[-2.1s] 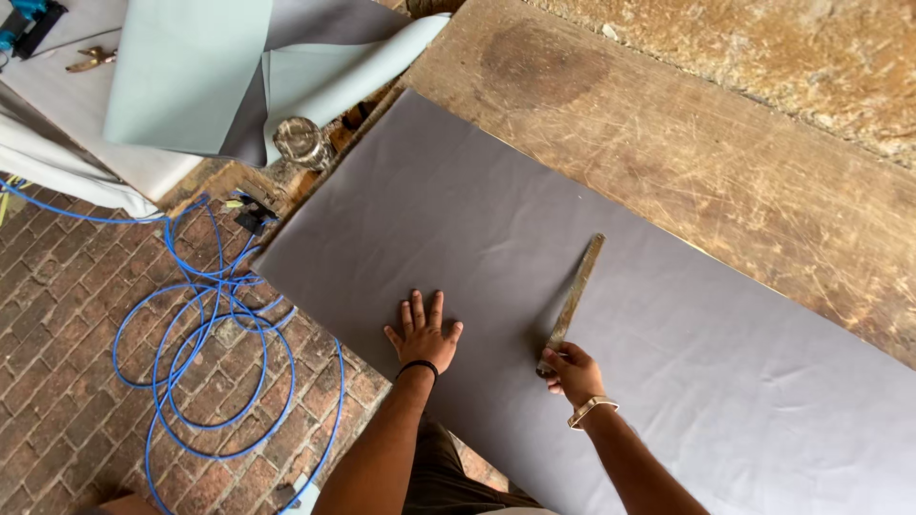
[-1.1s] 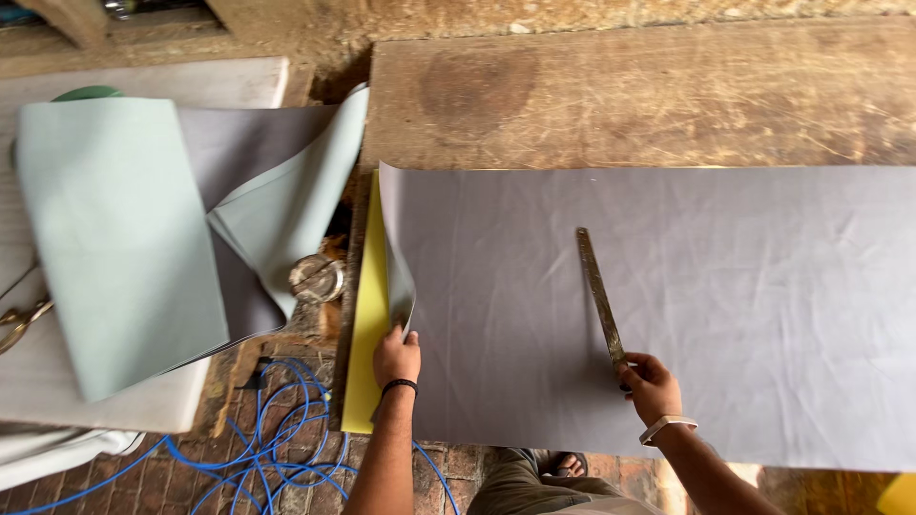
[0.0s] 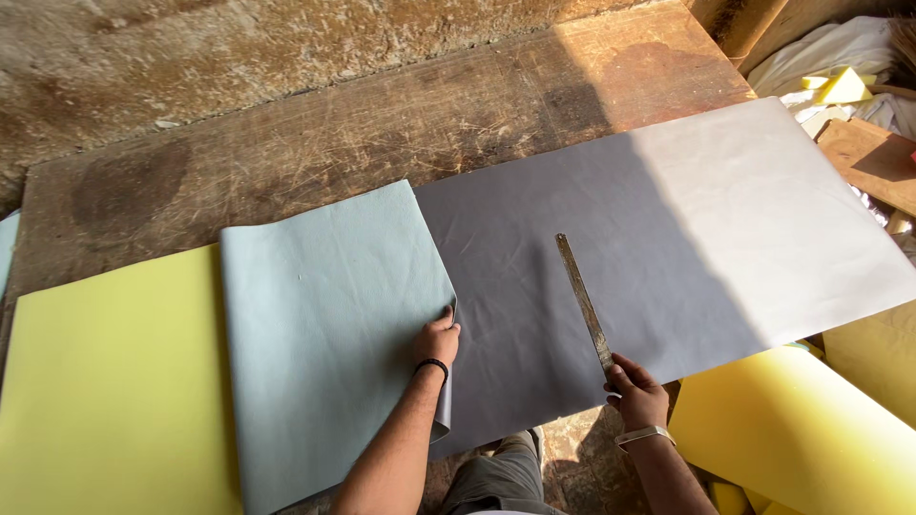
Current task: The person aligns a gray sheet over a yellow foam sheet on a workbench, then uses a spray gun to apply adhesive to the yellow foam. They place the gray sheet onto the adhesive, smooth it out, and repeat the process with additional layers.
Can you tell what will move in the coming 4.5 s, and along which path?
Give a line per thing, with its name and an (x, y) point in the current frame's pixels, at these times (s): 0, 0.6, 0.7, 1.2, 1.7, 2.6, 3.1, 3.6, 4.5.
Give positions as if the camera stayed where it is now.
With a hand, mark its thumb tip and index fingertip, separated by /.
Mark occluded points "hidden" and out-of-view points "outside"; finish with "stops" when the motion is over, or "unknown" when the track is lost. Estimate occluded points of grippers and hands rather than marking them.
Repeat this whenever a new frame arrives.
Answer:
long gray sheet with pale blue backing: (551, 286) (587, 280) (594, 262) (747, 222) (717, 207) (631, 224) stops
metal ruler: (585, 308) (679, 247) (678, 236) (753, 218) (757, 192) hidden hidden hidden hidden
left hand: (457, 324)/(449, 305) (577, 275)/(565, 259) (612, 269)/(600, 254) (630, 218)/(616, 209) (600, 317)/(562, 302) (459, 411)/(445, 400) (269, 445)/(270, 434) (63, 424)/outside outside
right hand: (615, 365)/(614, 356) (708, 296)/(706, 292) (712, 287)/(710, 284) (764, 249)/(760, 239) (694, 216)/(702, 206) (456, 318)/(468, 321) (288, 327)/(298, 339) (152, 421)/(172, 390) (182, 423)/(200, 385)

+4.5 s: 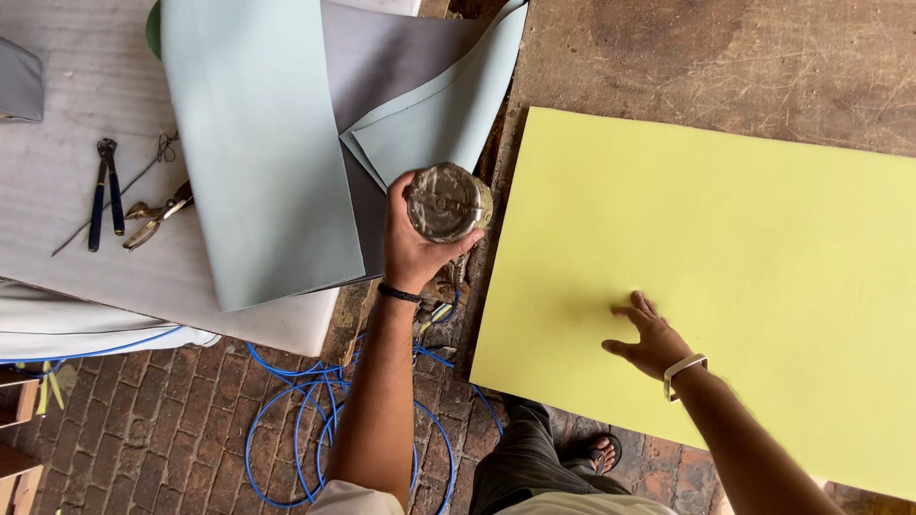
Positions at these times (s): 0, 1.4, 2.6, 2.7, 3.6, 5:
metal spray gun: (448, 205) (844, 477) outside outside outside (800, 332)
blue air hose: (308, 422) (308, 422) outside outside outside outside
left hand: (480, 233)/(424, 178) outside outside outside outside/(686, 509) outside
right hand: (604, 345)/(615, 308) (743, 478)/(751, 418) outside outside (885, 215)/(882, 210) (806, 390)/(785, 370)

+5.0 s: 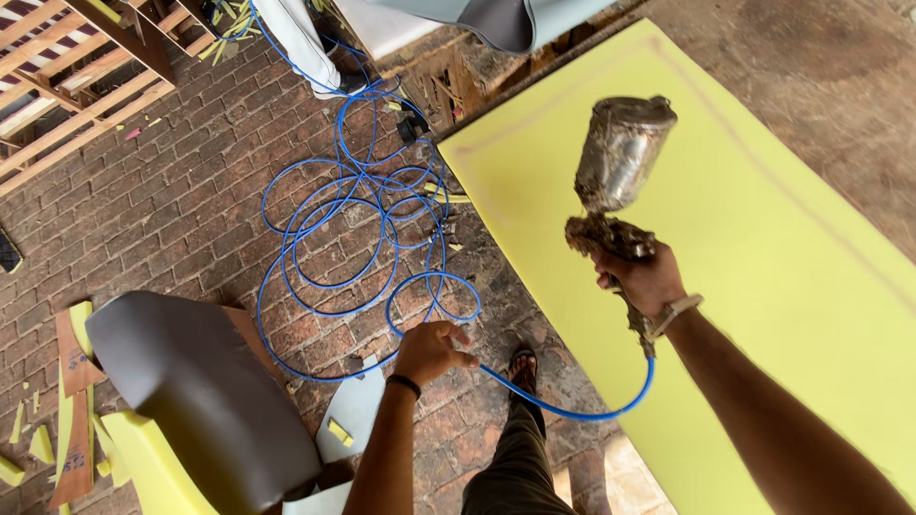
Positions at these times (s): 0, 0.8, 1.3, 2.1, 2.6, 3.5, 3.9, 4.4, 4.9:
metal spray gun: (615, 200) outside (876, 502) (722, 262) outside outside (890, 314) (891, 408) outside
blue air hose: (351, 250) (384, 395) (351, 377) (308, 312) (356, 345) (358, 384) (316, 336) (301, 290) (326, 293)
left hand: (475, 367)/(462, 346) outside outside (489, 458)/(474, 436) outside/(605, 511) outside (481, 492)/(472, 460) (485, 453)/(484, 424) (511, 482)/(513, 451)
right hand: (596, 256)/(597, 244) outside outside (669, 322)/(679, 310) outside outside (803, 365)/(808, 366) (812, 440)/(819, 439) outside

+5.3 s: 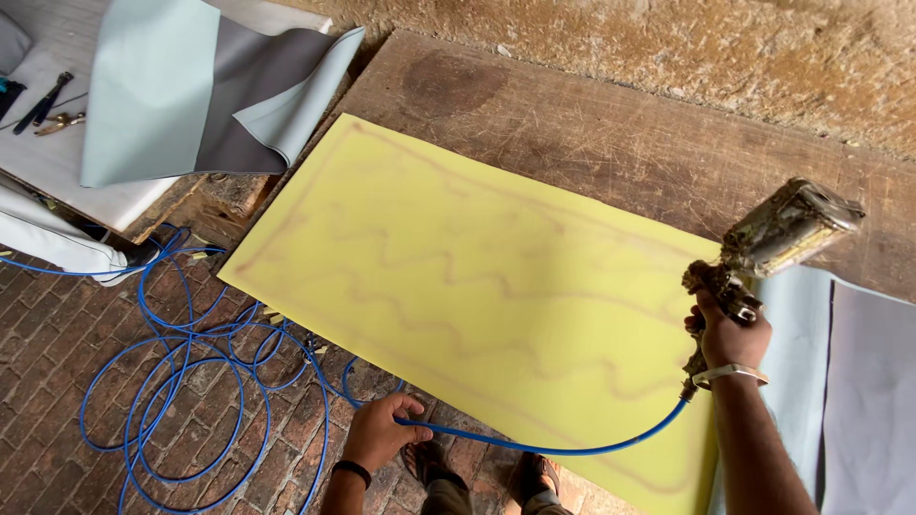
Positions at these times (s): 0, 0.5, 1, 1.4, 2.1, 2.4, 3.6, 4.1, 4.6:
metal spray gun: (751, 265) (464, 171) (292, 148) (270, 144) (261, 145) (263, 146) (256, 149) stops
blue air hose: (193, 386) (175, 381) (199, 404) stops
folded pale blue and gray sheet: (208, 100) (208, 100) (208, 100) (208, 100) (191, 97) (196, 100) (190, 89) stops
left hand: (429, 437)/(416, 414) (257, 396)/(250, 375) (184, 307)/(191, 304) (247, 183)/(257, 192) (186, 148)/(187, 139) (200, 169)/(205, 161) (234, 199)/(241, 189) (374, 351)/(381, 352) (526, 408)/(532, 409)
right hand: (700, 295)/(705, 297) (461, 209)/(467, 209) (304, 183)/(312, 188) (278, 185)/(290, 192) (264, 194)/(296, 195) (270, 196)/(301, 194) (306, 266)/(320, 268) (432, 464)/(440, 460) outside

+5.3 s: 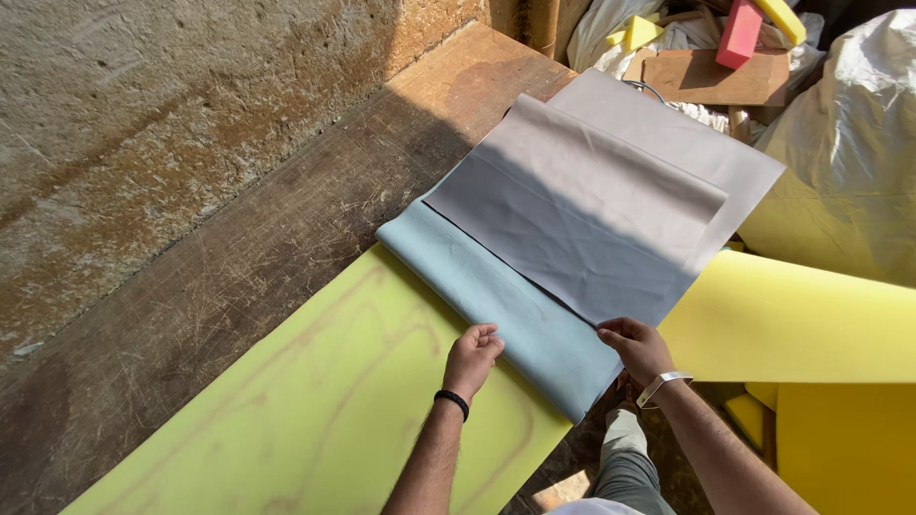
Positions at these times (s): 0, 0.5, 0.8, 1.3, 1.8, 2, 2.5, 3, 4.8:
long gray sheet with pale blue backing: (587, 229) (595, 245) (597, 235) (615, 216) (605, 197) (561, 269) outside outside outside
left hand: (500, 342)/(495, 330) (558, 336)/(523, 337) (582, 306)/(542, 291) (594, 301)/(573, 251) (514, 342)/(502, 306) outside outside outside outside
right hand: (600, 332)/(600, 327) (631, 222)/(644, 182) (622, 236)/(606, 209) (570, 235)/(560, 246) (504, 155)/(484, 167) (354, 159)/(326, 181) unknown

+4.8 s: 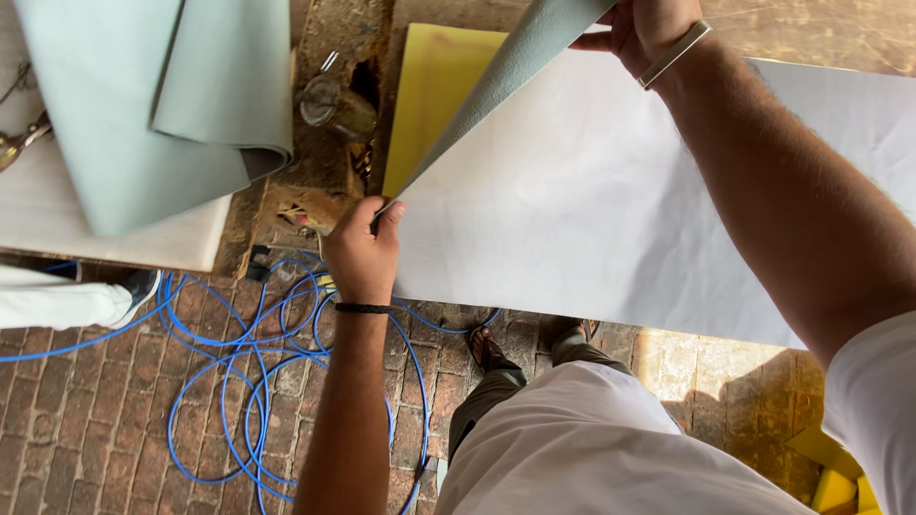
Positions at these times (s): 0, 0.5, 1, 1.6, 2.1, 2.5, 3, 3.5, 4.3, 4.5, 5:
long gray sheet with pale blue backing: (615, 200) (576, 189) (582, 175) (642, 181) (604, 132) (636, 262) stops
left hand: (402, 202)/(386, 204) (405, 223)/(394, 231) (405, 221)/(397, 222) (556, 213)/(549, 173) (543, 114)/(528, 69) (485, 44)/(460, 2) (475, 30)/outside (845, 181)/(848, 126) outside outside outside

